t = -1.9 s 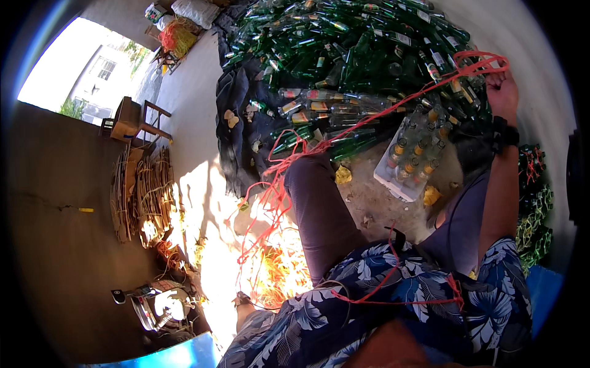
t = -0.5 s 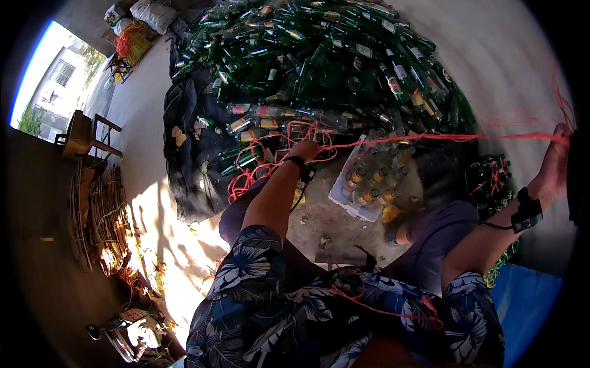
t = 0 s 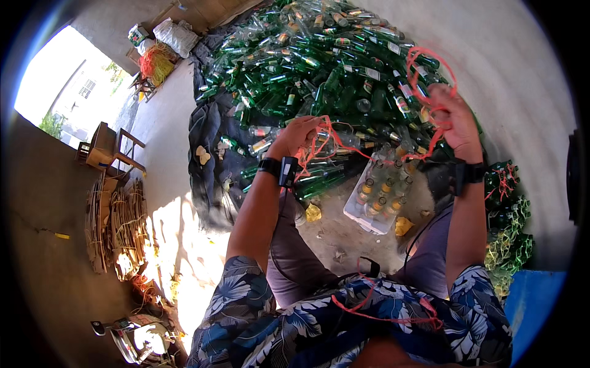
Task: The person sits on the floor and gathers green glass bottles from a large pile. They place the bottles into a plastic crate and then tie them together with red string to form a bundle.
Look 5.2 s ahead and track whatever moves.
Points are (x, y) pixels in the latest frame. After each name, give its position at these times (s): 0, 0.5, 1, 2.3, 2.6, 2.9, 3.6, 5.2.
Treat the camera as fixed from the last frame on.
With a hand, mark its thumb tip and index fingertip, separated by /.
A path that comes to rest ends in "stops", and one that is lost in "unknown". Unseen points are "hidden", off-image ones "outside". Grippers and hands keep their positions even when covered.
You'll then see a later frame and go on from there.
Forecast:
long red plastic string: (334, 140) (321, 150) (275, 185) (246, 220) (331, 115) (247, 113) (230, 200) (270, 168)
left hand: (318, 119)/(321, 128) (296, 111)/(303, 115) (147, 208)/(148, 205) (385, 156)/(385, 125) (305, 135)/(310, 130) (195, 132)/(197, 132) (151, 218)/(151, 218) (362, 144)/(370, 130)
right hand: (437, 92)/(430, 91) (347, 141)/(344, 144) (438, 78)/(433, 78) unknown

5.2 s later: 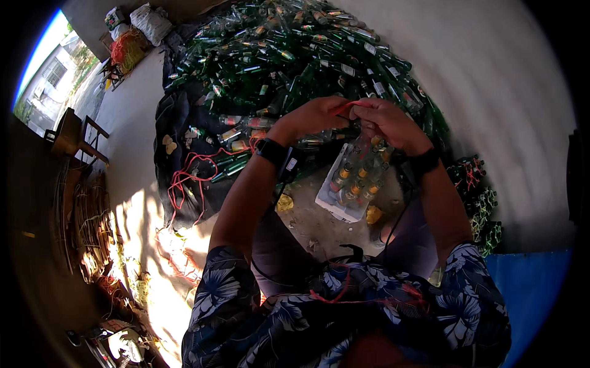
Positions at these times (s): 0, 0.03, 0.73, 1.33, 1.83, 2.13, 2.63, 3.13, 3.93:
long red plastic string: (254, 147) (253, 146) (355, 126) (346, 118) (364, 119) (357, 122) (336, 145) (266, 148) (254, 171)
left hand: (347, 126)/(353, 114) (348, 132)/(353, 125) (352, 129)/(353, 134) (333, 119)/(337, 117) (340, 118)/(346, 115) (339, 122)/(347, 120) (341, 135)/(347, 135) (332, 153)/(334, 155) (309, 197)/(310, 193)
right hand: (358, 108)/(355, 118) (362, 115)/(360, 124) (395, 129)/(394, 133) (397, 128)/(394, 133) (397, 135)/(391, 139) (395, 142)/(390, 145) (387, 158)/(383, 160) (375, 186)/(371, 189) (357, 220)/(358, 222)

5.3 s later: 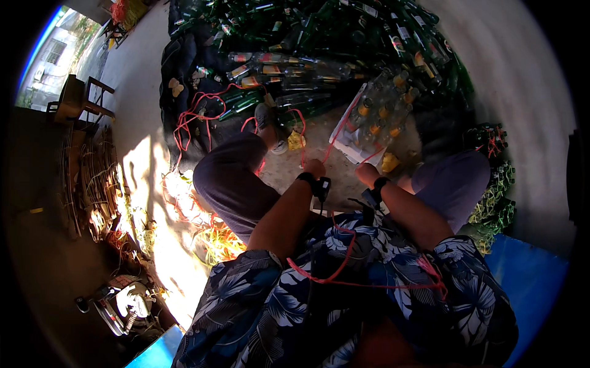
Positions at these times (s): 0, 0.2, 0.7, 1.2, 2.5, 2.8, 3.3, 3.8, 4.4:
long red plastic string: (302, 138) (302, 139) (307, 161) (312, 158) (350, 162) (348, 163) (342, 162) (331, 142) (325, 144)
left hand: (321, 171)/(320, 170) (319, 172)/(318, 170) (344, 192)/(342, 191) (344, 150)/(346, 147) (356, 153)/(359, 162) (354, 155)/(355, 160) (350, 158)/(351, 158) (355, 159)/(352, 160) (349, 159)/(351, 158)
right hand: (362, 176)/(362, 175) (359, 177)/(360, 178) (347, 167)/(345, 169) (351, 171)/(350, 171) (348, 174)/(343, 175) (351, 185)/(348, 186) (372, 169)/(373, 167) (349, 166)/(347, 167) (344, 165)/(344, 167)

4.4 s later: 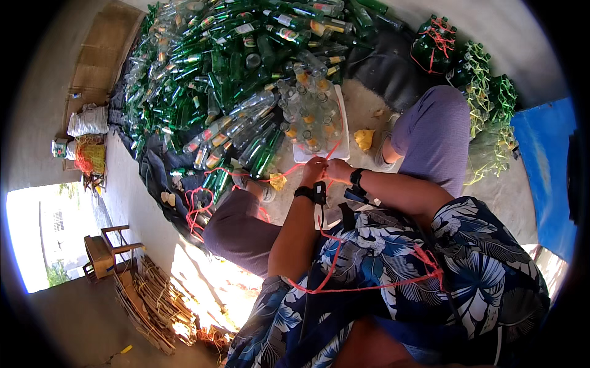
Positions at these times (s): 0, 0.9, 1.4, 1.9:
right hand: (327, 171)/(330, 171) (339, 154)/(336, 154) (326, 162)/(329, 167) (337, 148)/(336, 150)

